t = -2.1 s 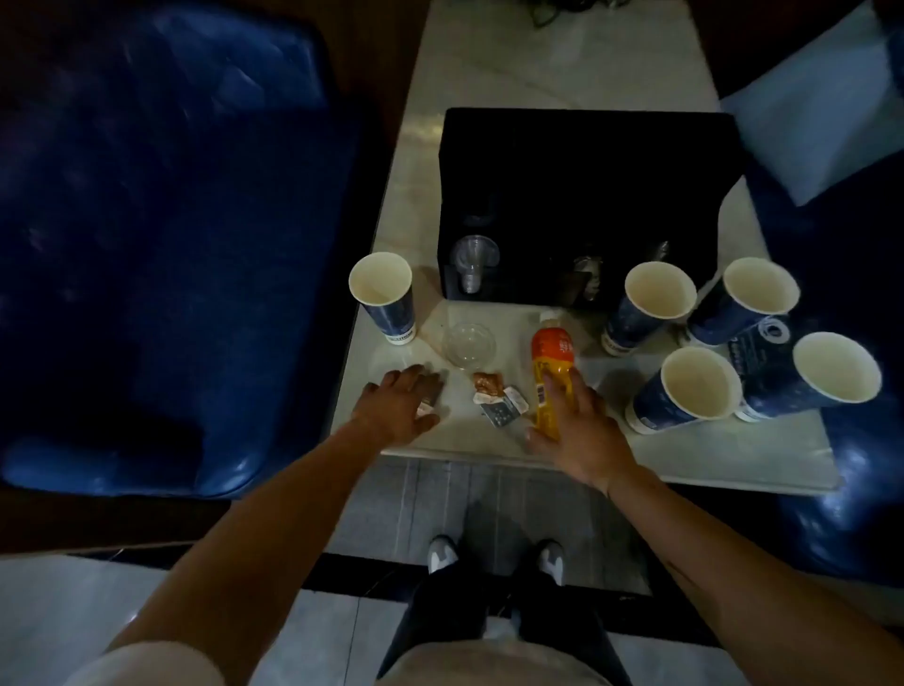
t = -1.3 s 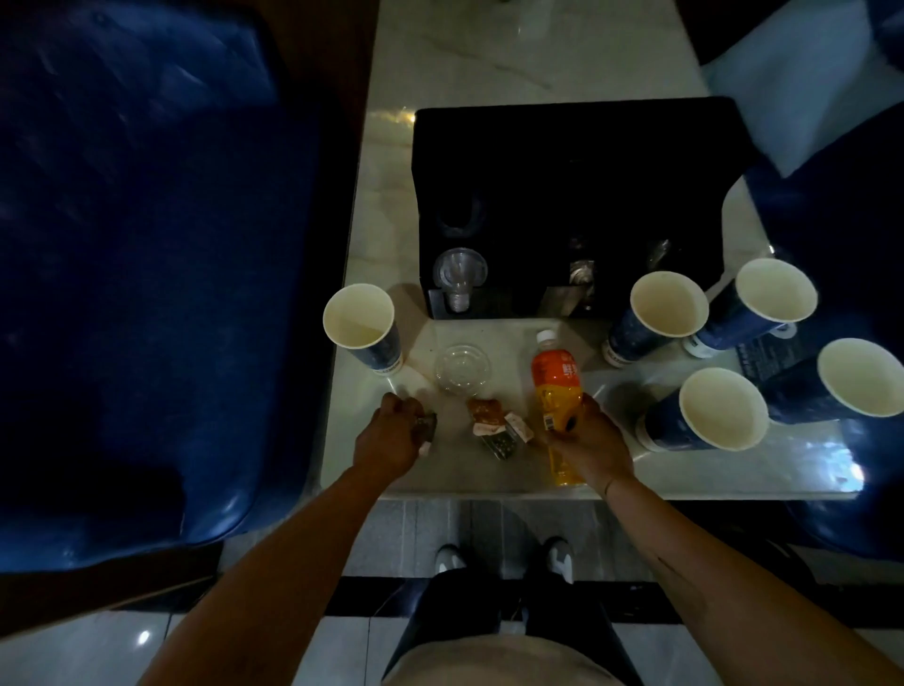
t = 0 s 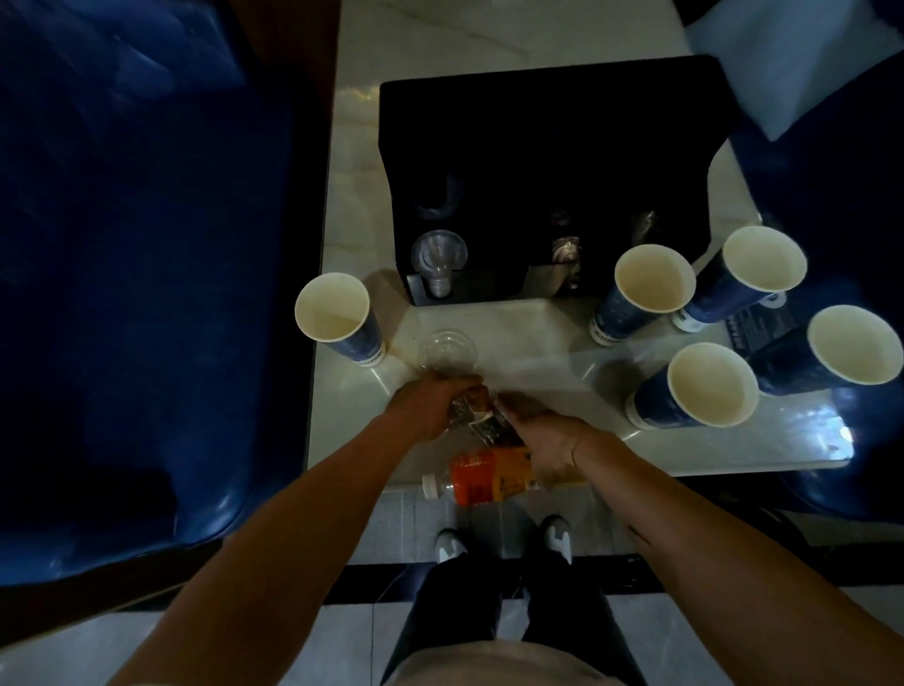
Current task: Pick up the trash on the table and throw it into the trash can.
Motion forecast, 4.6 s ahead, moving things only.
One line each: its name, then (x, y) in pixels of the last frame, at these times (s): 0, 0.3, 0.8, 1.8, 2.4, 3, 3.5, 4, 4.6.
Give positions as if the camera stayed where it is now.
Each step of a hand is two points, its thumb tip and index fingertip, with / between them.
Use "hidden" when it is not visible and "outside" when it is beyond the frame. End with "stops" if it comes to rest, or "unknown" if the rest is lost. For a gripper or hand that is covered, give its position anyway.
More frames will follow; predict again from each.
orange drink bottle: (494, 474) (500, 471) (487, 453) (580, 536) (758, 635) outside outside (788, 613) (740, 571)
crumpled snack wrappers: (476, 413) (478, 419) (452, 412) (438, 472) (592, 554) (789, 601) (772, 593) (742, 556) (722, 538)
left hand: (461, 411)/(479, 381) (485, 423)/(479, 401) (457, 419)/(455, 397) (447, 494)/(440, 474) (603, 566)/(598, 545) (809, 616)/(803, 609) (785, 595)/(780, 590) (748, 552)/(744, 551) (724, 542)/(717, 532)
right hand: (535, 482)/(492, 393) (533, 484)/(483, 407) (513, 458)/(498, 413) (556, 581)/(561, 538) (730, 653)/(734, 622) outside (868, 678)/(848, 681) (796, 589)/(779, 606) (750, 552)/(752, 574)

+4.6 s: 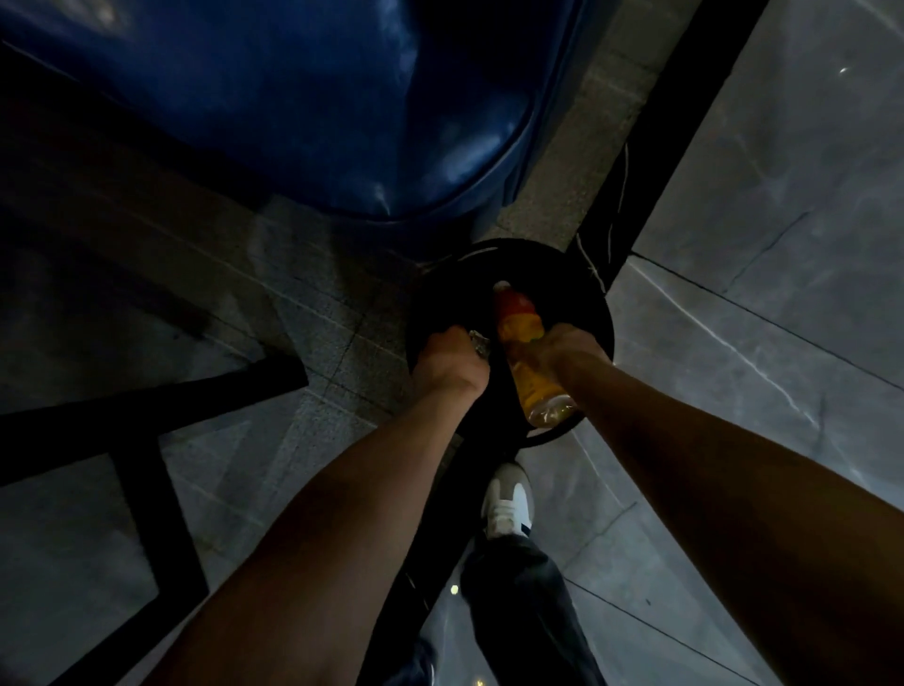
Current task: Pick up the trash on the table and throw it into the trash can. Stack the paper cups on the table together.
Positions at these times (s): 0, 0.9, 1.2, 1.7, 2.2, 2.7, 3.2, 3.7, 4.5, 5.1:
orange drink bottle: (531, 361) (500, 416) (500, 416) hidden hidden hidden hidden hidden hidden hidden
left hand: (474, 359)/(464, 348) (445, 446)/(444, 425) unknown
right hand: (507, 334)/(547, 342) (506, 455)/(517, 421) unknown

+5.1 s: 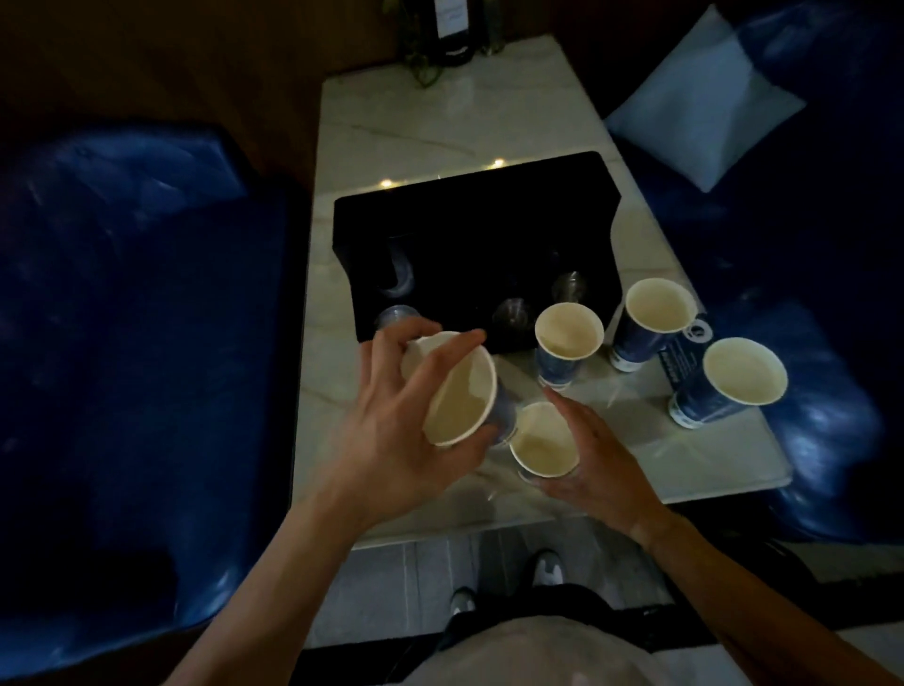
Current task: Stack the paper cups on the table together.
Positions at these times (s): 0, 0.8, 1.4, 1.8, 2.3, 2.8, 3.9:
blue paper cup: (460, 392) (543, 437) (544, 446) (560, 439) (584, 432) (591, 428) (613, 445)
blue paper cup: (544, 441) (572, 448) (572, 452) (578, 440) (598, 433) (602, 426) (627, 446)
blue paper cup: (565, 342) (565, 342) (565, 342) (565, 342) (570, 342) (566, 341) (601, 420)
left hand: (487, 432)/(473, 336) (582, 471)/(571, 393) (583, 474)/(563, 407) (573, 382)/(558, 329) (582, 372)/(593, 308) (582, 366)/(593, 305) (603, 463)/(646, 379)
right hand: (526, 481)/(545, 389) (533, 480)/(556, 396) (538, 482)/(551, 407) (560, 480)/(575, 396) (576, 468)/(606, 392) (569, 462)/(612, 385) (574, 458)/(606, 400)

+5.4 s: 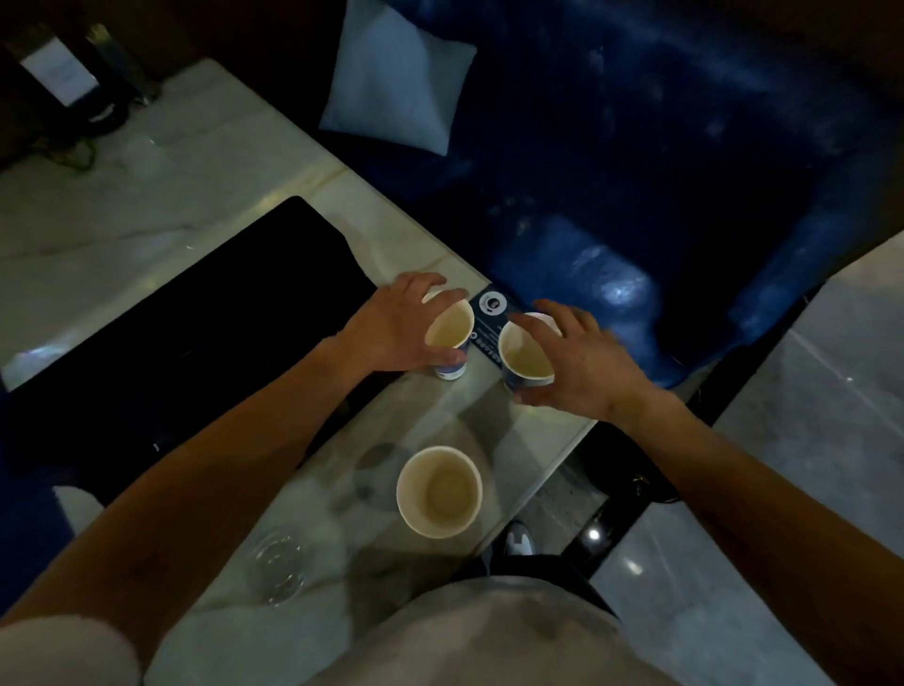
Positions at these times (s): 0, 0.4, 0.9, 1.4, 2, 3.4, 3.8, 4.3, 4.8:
blue paper cup: (449, 332) (457, 334) (434, 341) (358, 441) (421, 491) (442, 495) (420, 505) (413, 502) hidden
blue paper cup: (527, 352) (524, 350) (528, 368) (525, 412) (522, 432) (502, 433) (452, 491) (433, 496) (432, 504)
left hand: (461, 356)/(459, 289) (468, 360)/(474, 293) (447, 352)/(420, 285) (336, 453)/(275, 374) (455, 520)/(421, 422) (477, 555)/(405, 444) (473, 544)/(409, 451) (470, 545)/(409, 460) (468, 545)/(409, 462)
right hand: (514, 395)/(517, 315) (511, 385)/(509, 311) (508, 399)/(521, 323) (504, 446)/(515, 366) (506, 472)/(514, 386) (490, 493)/(490, 353) (435, 553)/(414, 433) (414, 555)/(397, 462) (413, 557)/(401, 469)

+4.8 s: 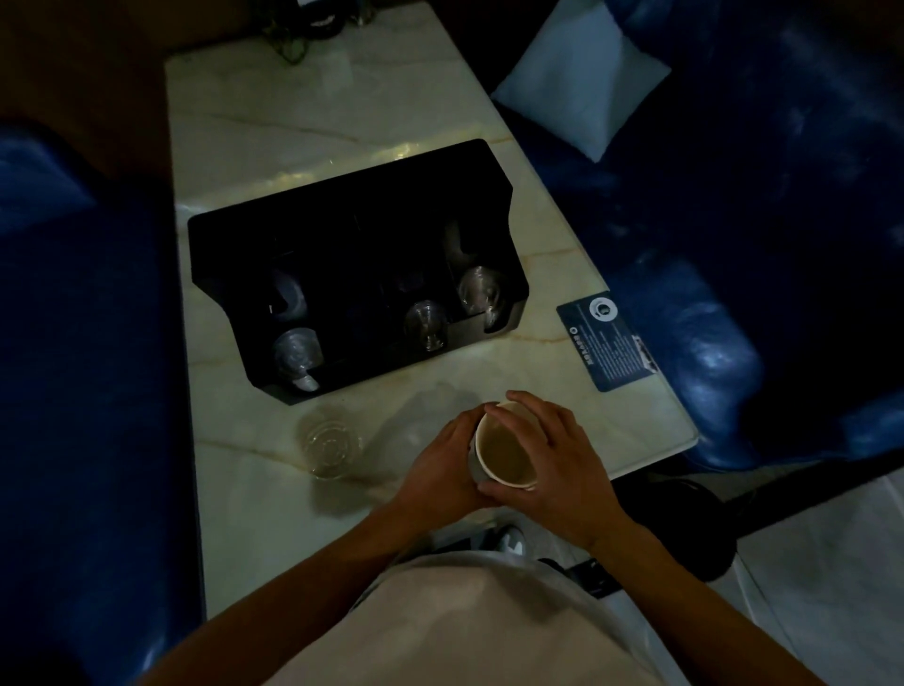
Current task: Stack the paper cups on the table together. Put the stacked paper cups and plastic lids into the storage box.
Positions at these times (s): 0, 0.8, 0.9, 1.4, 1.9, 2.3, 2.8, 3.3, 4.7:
blue paper cup: hidden hidden hidden (397, 440) (291, 442) (214, 435) (132, 272) (131, 164) (230, 249)
blue paper cup: hidden hidden hidden (391, 448) (277, 444) (199, 431) (117, 262) (120, 154) (230, 248)
blue paper cup: hidden hidden hidden (402, 433) (300, 440) (225, 436) (144, 277) (140, 170) (233, 251)
blue paper cup: hidden hidden hidden (407, 427) (310, 438) (237, 437) (154, 282) (148, 176) (233, 253)
blue paper cup: (506, 447) (509, 449) (505, 449) (413, 422) (319, 437) (246, 439) (163, 287) (155, 182) (233, 255)
left hand: (523, 497)/(493, 405) (527, 489)/(487, 424) (521, 492)/(480, 424) (426, 477)/(377, 419) (277, 432)/(319, 435) (195, 428)/(200, 412) (145, 296)/(102, 250) (168, 200)/(88, 151) (229, 259)/(217, 195)
right hand: (477, 480)/(494, 403) (486, 497)/(503, 400) (484, 496)/(496, 399) (397, 467)/(409, 375) (295, 486)/(314, 377) (349, 449)/(355, 409) (370, 445)/(384, 393) (381, 437)/(391, 396) (382, 438)/(392, 396)

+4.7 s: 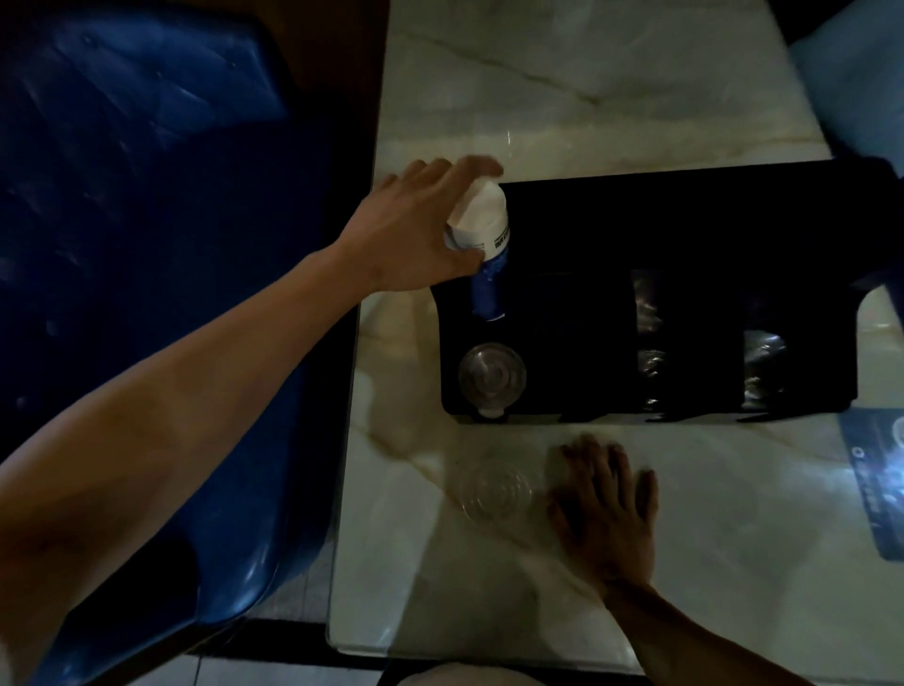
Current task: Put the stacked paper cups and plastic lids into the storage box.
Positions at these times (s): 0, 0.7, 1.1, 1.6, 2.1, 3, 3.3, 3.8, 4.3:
blue paper cup: (483, 248) (490, 271) stops
blue paper cup: (483, 248) (490, 271) stops
blue paper cup: (483, 250) (490, 272) stops
blue paper cup: (483, 253) (490, 273) stops
blue paper cup: (483, 256) (490, 275) stops
clear plastic lid: (496, 489) (496, 489) (496, 489) (496, 489) (503, 496) (491, 434) (487, 376) (493, 371) (496, 371)
left hand: (478, 260)/(488, 171) (492, 280)/(500, 210) (480, 411)/(473, 375) (498, 544)/(487, 467) (500, 542)/(491, 472) (480, 477)/(485, 398) (494, 416)/(477, 353) (495, 409)/(487, 346) (497, 405)/(486, 348)

